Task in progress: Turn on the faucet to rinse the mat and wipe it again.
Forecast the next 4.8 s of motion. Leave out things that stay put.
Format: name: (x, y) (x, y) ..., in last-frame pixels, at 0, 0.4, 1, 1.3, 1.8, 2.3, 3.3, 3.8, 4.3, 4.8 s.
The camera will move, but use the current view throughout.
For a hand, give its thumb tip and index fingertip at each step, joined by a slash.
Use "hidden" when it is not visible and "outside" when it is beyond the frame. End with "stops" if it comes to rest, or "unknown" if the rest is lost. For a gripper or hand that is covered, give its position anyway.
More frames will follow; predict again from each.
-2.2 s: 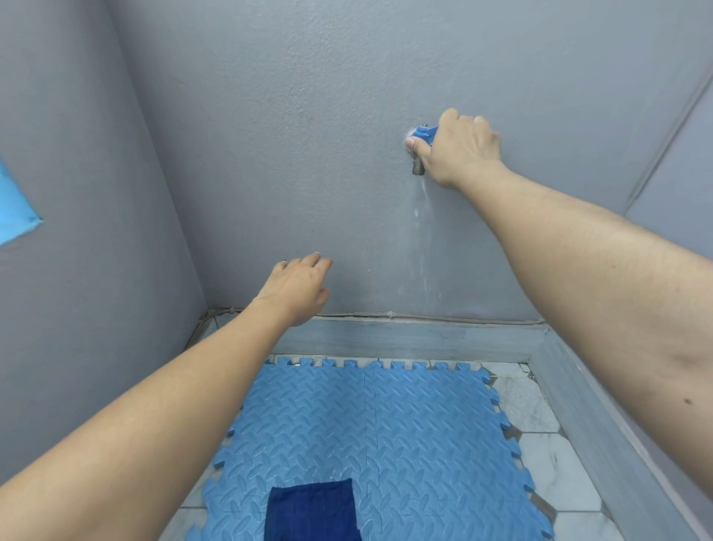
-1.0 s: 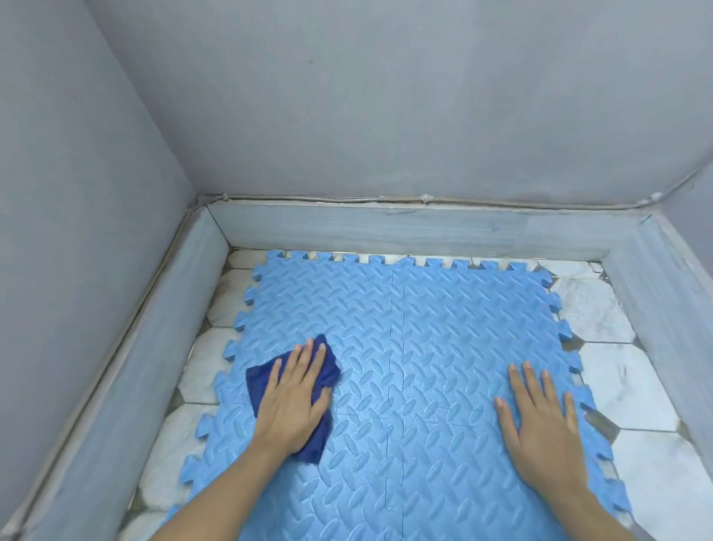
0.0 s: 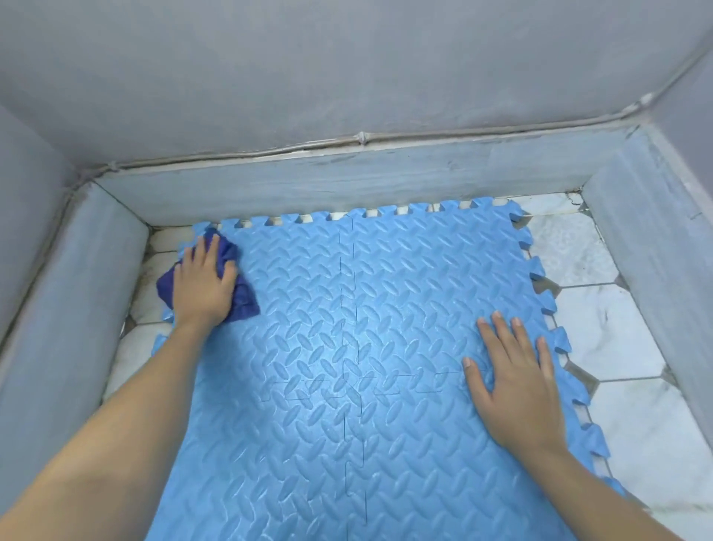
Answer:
dark blue rag: (208, 283) (322, 375) (132, 473) (394, 528) outside outside (532, 368) (442, 439) (591, 373) (538, 357)
left hand: (229, 263)/(214, 243) (358, 394)/(362, 351) (138, 446)/(132, 414) outside/(430, 521) outside/(177, 540) outside (546, 395)/(548, 353) (469, 508)/(493, 470) (588, 367)/(597, 339) (550, 378)/(560, 337)
right hand: (472, 362)/(484, 324) (475, 357)/(485, 322) (473, 403)/(485, 368) (476, 436)/(479, 387) (477, 442)/(478, 394) (603, 490)/(623, 439) (664, 539)/(663, 490) (654, 540)/(655, 490) (635, 521)/(624, 485) (586, 506)/(588, 459)

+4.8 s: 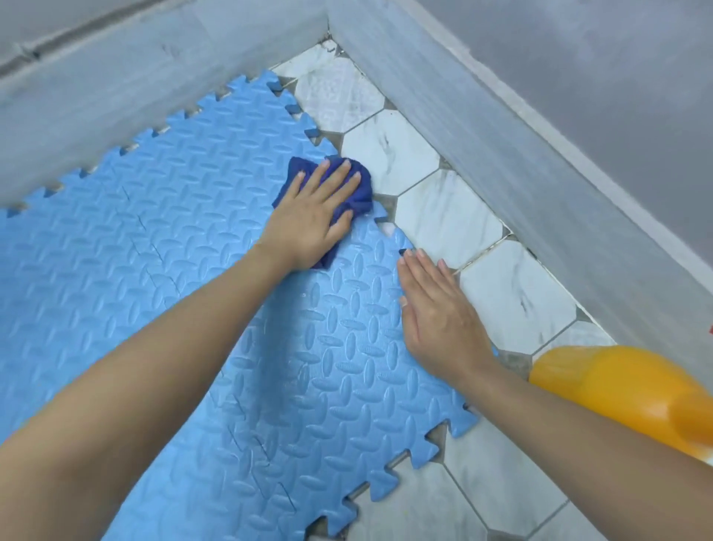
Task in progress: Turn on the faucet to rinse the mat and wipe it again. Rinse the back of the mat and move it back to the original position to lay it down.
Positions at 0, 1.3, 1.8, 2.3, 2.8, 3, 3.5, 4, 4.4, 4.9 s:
blue interlocking foam mat: (184, 312) (184, 312) (184, 312) (184, 312) (184, 312) (184, 312) (184, 312) (184, 312) (201, 328) (162, 320)
dark blue rag: (325, 201) (29, 346) (347, 191) (323, 231) (381, 337) (420, 386) (497, 429) (501, 430) (501, 430) hidden
left hand: (351, 215)/(352, 177) (38, 325)/(30, 327) (368, 179)/(350, 157) (356, 246)/(351, 216) (399, 388)/(408, 352) (460, 462)/(465, 418) outside/(571, 481) (162, 342)/(121, 299) outside outside
right hand: (411, 298)/(406, 263) (450, 360)/(459, 315) (448, 357)/(457, 313) (447, 360)/(454, 311) (509, 384)/(516, 331) (557, 488)/(558, 424) outside/(684, 526) (353, 355)/(386, 267) (296, 247)/(350, 184) (280, 131)/(318, 139)

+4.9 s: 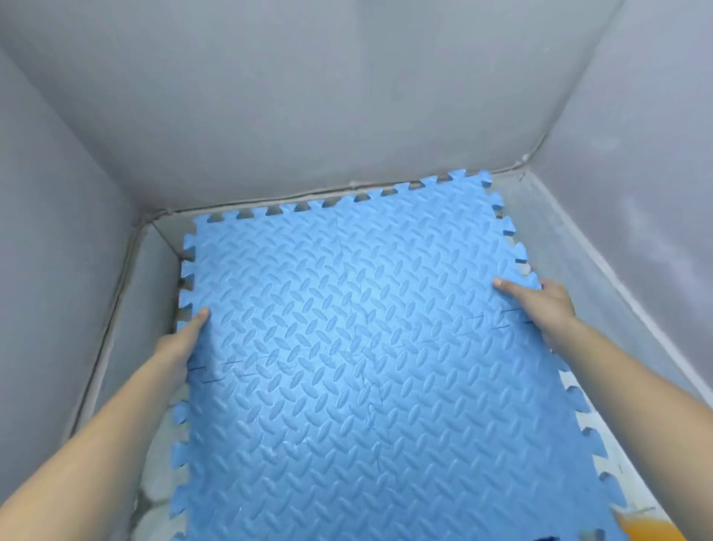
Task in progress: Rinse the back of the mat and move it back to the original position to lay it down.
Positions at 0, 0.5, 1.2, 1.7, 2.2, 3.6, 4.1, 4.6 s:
blue interlocking foam mat: (365, 351) (361, 208) (357, 199) (351, 200) (392, 200) (372, 214) (353, 208) (345, 221)
left hand: (212, 309)/(199, 332) (150, 141)/(134, 180) (190, 165)/(152, 172) (194, 165)/(151, 166) (236, 162)/(192, 162) (205, 174)/(161, 185) (179, 165)/(125, 176) (177, 173)/(119, 184)
right hand: (494, 279)/(509, 288) (523, 144)/(540, 157) outside outside outside (355, 172)/(376, 131) (476, 224)/(501, 189) (355, 148)/(354, 100)

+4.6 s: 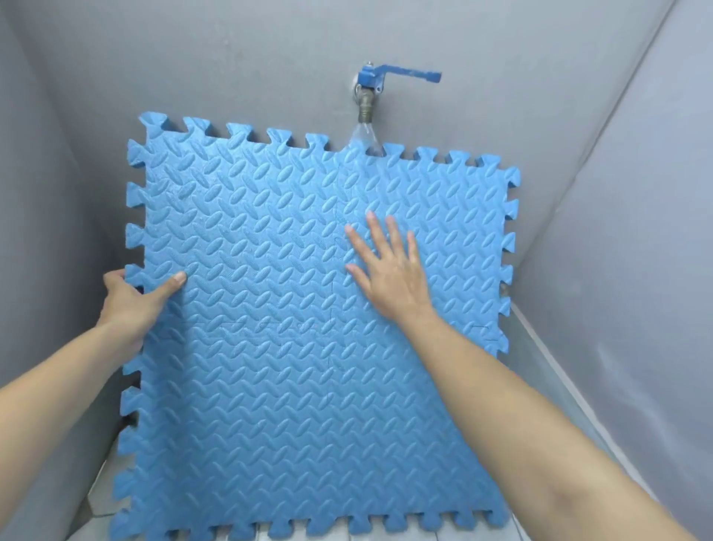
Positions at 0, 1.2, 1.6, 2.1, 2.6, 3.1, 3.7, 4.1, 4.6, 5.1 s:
blue interlocking foam mat: (332, 329) (332, 335) (333, 344) (323, 390) (324, 286) hidden hidden hidden hidden hidden
left hand: (185, 268)/(128, 269) (180, 276)/(129, 274) (184, 285)/(127, 282) (172, 380)/(88, 367) (36, 326)/outside unknown
right hand: (350, 266)/(354, 227) (381, 134)/(418, 56) (468, 322)/(491, 320) (471, 376)/(502, 366) (580, 336)/(618, 316) unknown

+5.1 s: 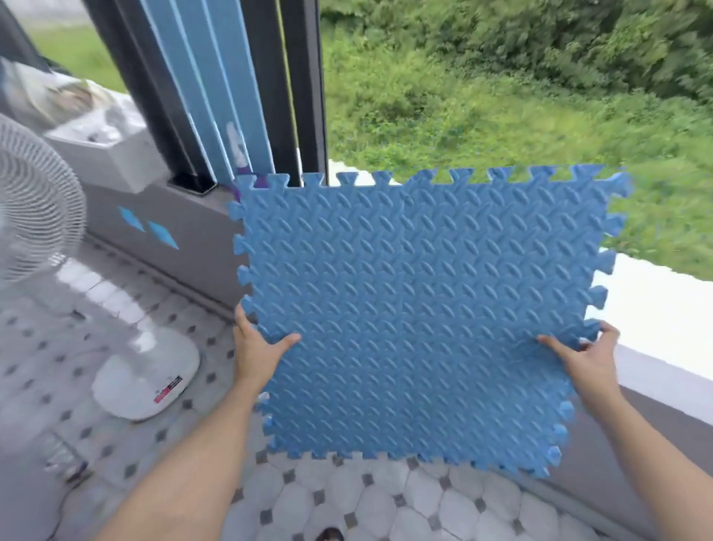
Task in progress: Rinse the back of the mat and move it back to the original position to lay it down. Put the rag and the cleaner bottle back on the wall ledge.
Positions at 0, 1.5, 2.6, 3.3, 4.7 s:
blue interlocking foam mat: (410, 329) (260, 438) (254, 436) (254, 436) hidden
left hand: (300, 331)/(238, 304) (220, 492)/(174, 507) (232, 459)/(207, 460) (273, 376)/(259, 355) outside
right hand: (541, 331)/(584, 325) (296, 396)/(300, 369) (288, 411)/(294, 387) (364, 382)/(385, 362) outside

